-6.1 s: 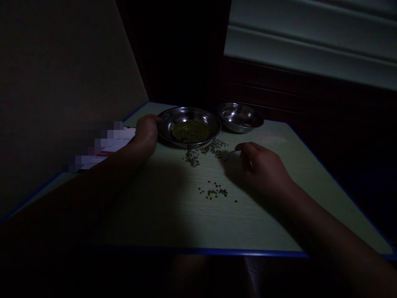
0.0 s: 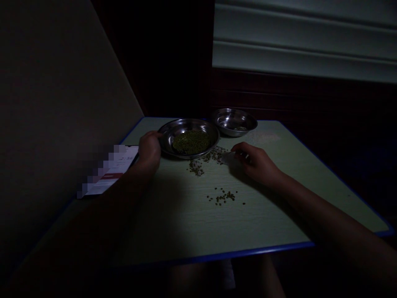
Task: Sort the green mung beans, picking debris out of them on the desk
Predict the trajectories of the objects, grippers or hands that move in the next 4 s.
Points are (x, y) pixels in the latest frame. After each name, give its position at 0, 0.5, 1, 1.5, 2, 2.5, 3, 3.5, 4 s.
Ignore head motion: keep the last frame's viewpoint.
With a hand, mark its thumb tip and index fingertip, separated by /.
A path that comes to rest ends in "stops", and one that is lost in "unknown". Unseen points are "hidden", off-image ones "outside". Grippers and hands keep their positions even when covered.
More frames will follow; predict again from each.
clear plastic spoon: (229, 155) (227, 156) (224, 158) (216, 172) (223, 160) (236, 150) (235, 151) (248, 138) (236, 131)
right hand: (235, 159)/(227, 155) (235, 159)/(225, 156) (234, 163)/(220, 159) (228, 174)/(216, 175) (232, 160)/(223, 158) (243, 154)/(235, 149) (242, 154)/(235, 148) (254, 141)/(250, 134) (241, 145)/(231, 137)

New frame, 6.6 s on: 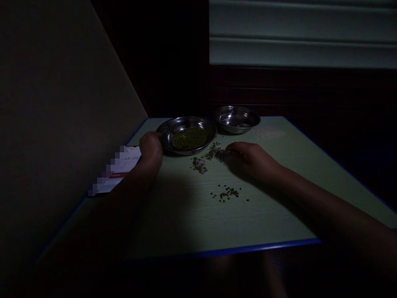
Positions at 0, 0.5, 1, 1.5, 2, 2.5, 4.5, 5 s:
clear plastic spoon: (225, 153) (226, 153) (234, 149) (227, 153) (226, 153) (222, 157) (218, 166) (211, 167)
right hand: (235, 158)/(222, 154) (236, 159)/(223, 155) (245, 154)/(233, 149) (240, 160)/(226, 154) (236, 157)/(224, 154) (233, 160)/(221, 159) (232, 169)/(218, 170) (226, 172)/(213, 172)

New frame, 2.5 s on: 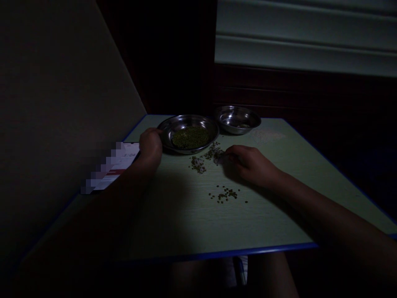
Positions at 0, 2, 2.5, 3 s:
clear plastic spoon: (221, 157) (217, 167) (210, 167) (213, 183)
right hand: (232, 161)/(220, 159) (231, 171)/(217, 171) (225, 173)/(212, 173) (229, 182)/(216, 188)

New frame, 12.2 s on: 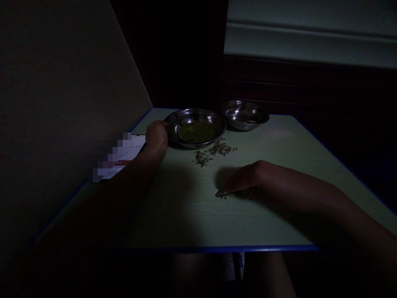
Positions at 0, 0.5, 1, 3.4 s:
clear plastic spoon: hidden (250, 174) (237, 157) (242, 148)

